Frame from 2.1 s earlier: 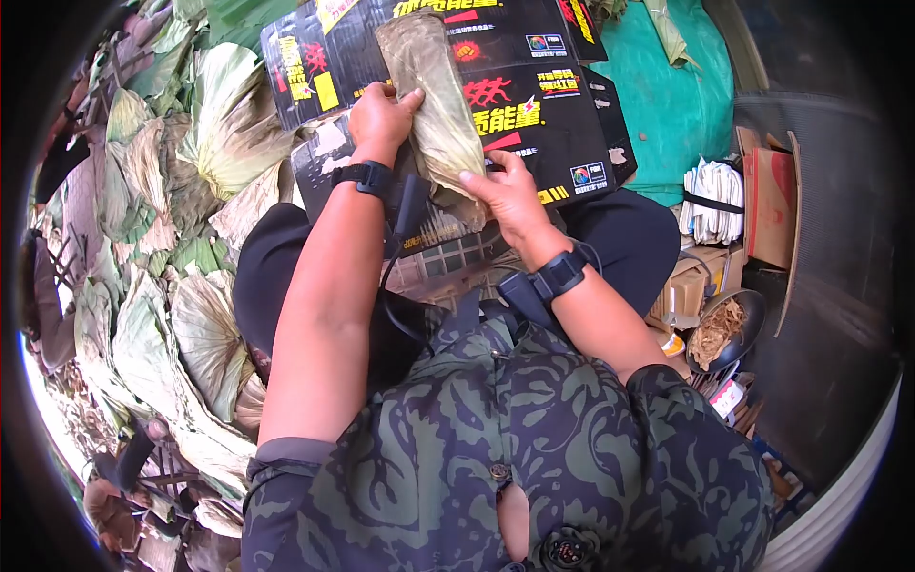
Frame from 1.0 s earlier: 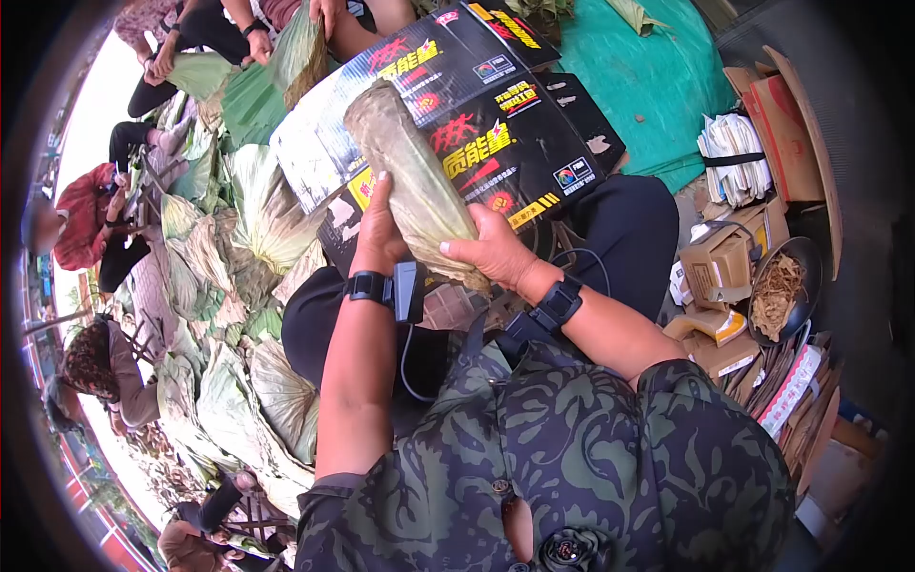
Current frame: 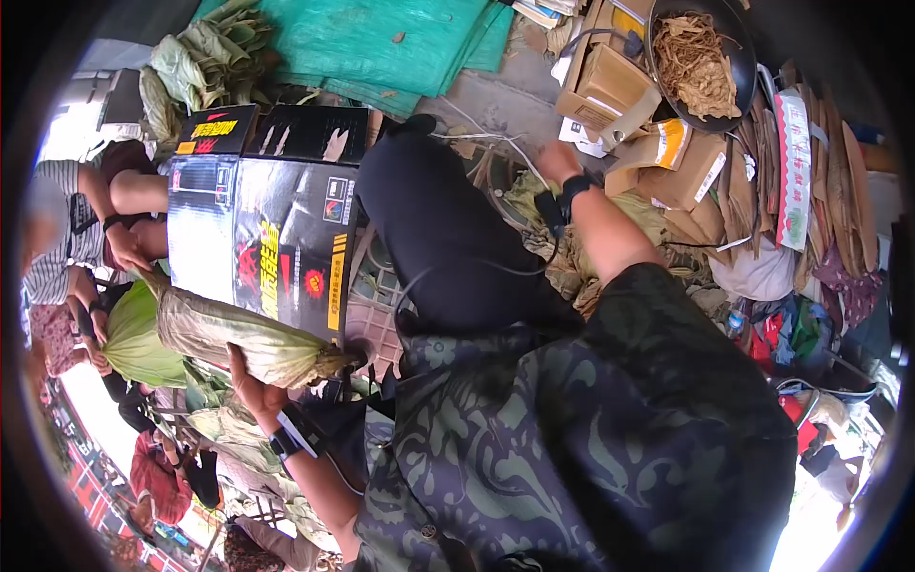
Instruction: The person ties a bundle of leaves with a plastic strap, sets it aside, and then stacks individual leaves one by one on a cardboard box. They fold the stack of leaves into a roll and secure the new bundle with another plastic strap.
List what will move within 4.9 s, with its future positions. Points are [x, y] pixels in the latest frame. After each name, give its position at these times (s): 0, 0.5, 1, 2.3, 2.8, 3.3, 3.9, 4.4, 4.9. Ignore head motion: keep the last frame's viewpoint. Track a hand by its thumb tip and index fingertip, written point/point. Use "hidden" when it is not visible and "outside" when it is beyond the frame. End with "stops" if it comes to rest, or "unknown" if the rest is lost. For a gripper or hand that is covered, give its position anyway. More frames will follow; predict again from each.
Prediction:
rolled bundle of dried leaves: [243, 339] [249, 304] [254, 280] [252, 348] [235, 361] [252, 341] [241, 354] [224, 365] [243, 361]
white plastic strap: [515, 146] [510, 152] [449, 95] [212, 299] [278, 332] [272, 329] [239, 318] [246, 302] [276, 343]
left hand: [228, 346]/[240, 325] [235, 315]/[257, 299] [250, 304]/[268, 267] [276, 333]/[246, 344] [271, 341]/[244, 344] [274, 348]/[277, 353] [248, 338]/[254, 331] [253, 338]/[257, 325] [269, 332]/[263, 322]
right hand: [535, 156]/[541, 155] [517, 184]/[522, 178] [464, 83]/[451, 80] [272, 345]/[272, 348] [273, 339]/[270, 346] [276, 331]/[274, 333] [276, 336]/[275, 336] [238, 384]/[232, 375] [270, 316]/[266, 312]

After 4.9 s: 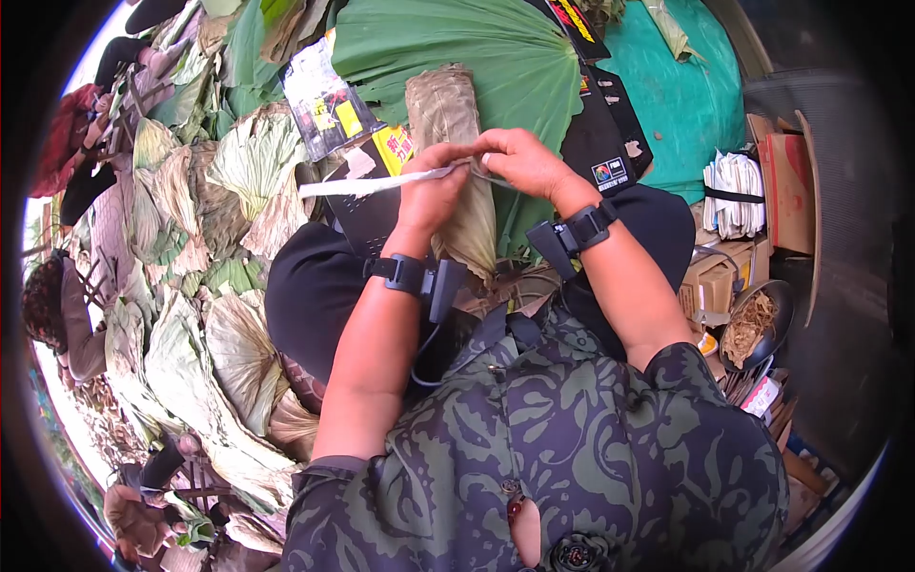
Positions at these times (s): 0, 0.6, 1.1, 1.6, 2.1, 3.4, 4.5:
rolled bundle of dried leaves: [450, 150] [457, 152] [457, 152] [468, 161] stops
white plastic strap: [429, 174] [440, 164] [464, 168] [491, 169] [481, 161] [475, 191] [469, 162]
left hand: [467, 165]/[472, 153] [468, 156]/[468, 141] [444, 161]/[437, 167] [477, 163]/[478, 167] [478, 169]/[481, 168] [470, 171]/[464, 166] [445, 167]/[443, 172]
right hand: [484, 159]/[472, 150] [477, 148]/[474, 154] [517, 168]/[522, 167] [528, 164]/[532, 164] [494, 159]/[484, 147] [477, 167]/[474, 157] [516, 151]/[512, 146]

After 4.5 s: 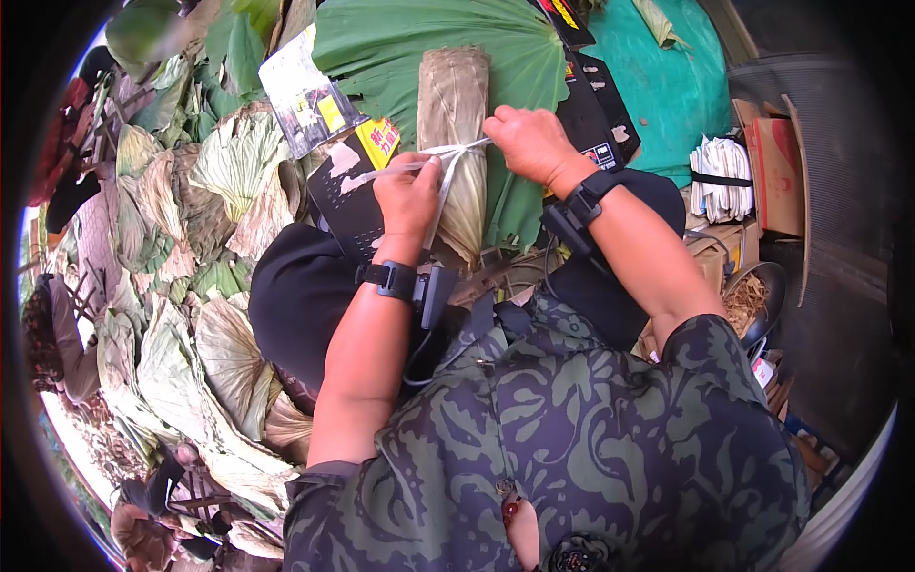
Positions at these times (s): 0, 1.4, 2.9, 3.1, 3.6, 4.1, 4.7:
rolled bundle of dried leaves: [455, 146] outside hidden hidden hidden hidden hidden
white plastic strap: [455, 152] outside hidden hidden hidden hidden hidden
fresh green lotus leaf: [465, 40] [465, 40] [465, 40] [465, 40] [465, 40] [465, 40] [352, 187]
brown dried lotus leaf: hidden outside outside [377, 44] [374, 39] outside [417, 73]
left hand: [430, 157]/[428, 162] [425, 121]/[426, 124] [469, 195]/[455, 184] [463, 204]/[451, 194] [460, 202]/[448, 194] [457, 202]/[444, 190] [426, 178]/[422, 185]
right hand: [503, 139]/[498, 134] outside [521, 74]/[536, 83] [489, 10]/[529, 5] [477, 10]/outside [528, 64]/[536, 72] [510, 151]/[544, 142]

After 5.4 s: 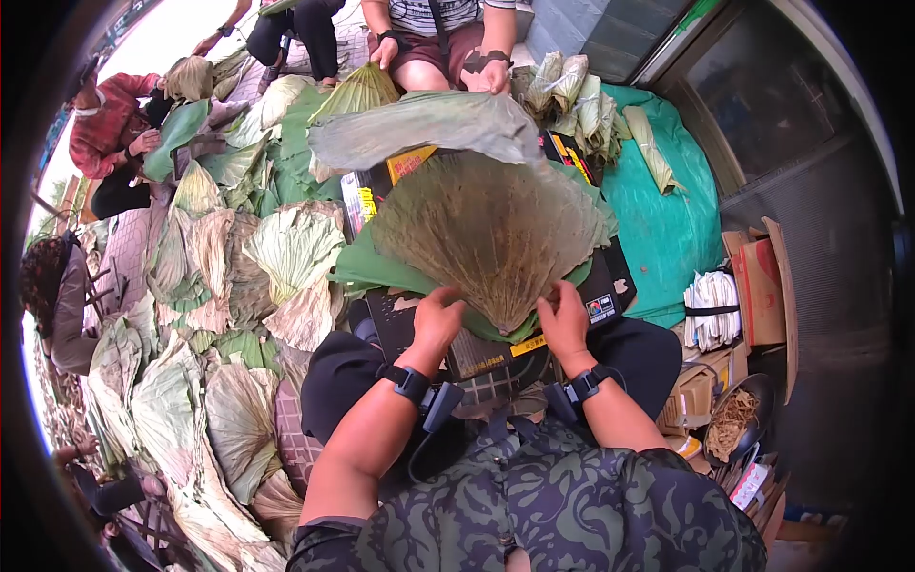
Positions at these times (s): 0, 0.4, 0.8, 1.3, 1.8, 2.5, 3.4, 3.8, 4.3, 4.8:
brown dried lotus leaf: [486, 236] [492, 266] [492, 266] [492, 266] [492, 266] [492, 266] [492, 266] hidden hidden hidden
gray-green dried lotus leaf: [426, 132] [426, 132] [446, 200] [541, 181] [481, 235] [521, 231] [585, 202] stops
half-green, half-gray lotus leaf: hidden hidden hidden hidden [371, 123] [371, 123] [428, 152] [445, 181] [472, 239] [461, 231]
left hand: [458, 305]/[455, 293] [480, 318]/[473, 303] [480, 304]/[472, 290] [441, 268]/[450, 274] [451, 270]/[456, 279] [484, 285]/[477, 289] [469, 286]/[474, 296] [423, 257]/[428, 263] [445, 298]/[417, 275] [417, 289]/[400, 260]
right hand: [540, 299]/[553, 288] [541, 190]/[557, 183] [511, 155]/[512, 148] [599, 113]/[609, 118] [492, 309]/[488, 296] [553, 279]/[552, 269] [544, 135]/[538, 140] [522, 176]/[515, 166] [575, 249]/[583, 248] [528, 196]/[527, 192]

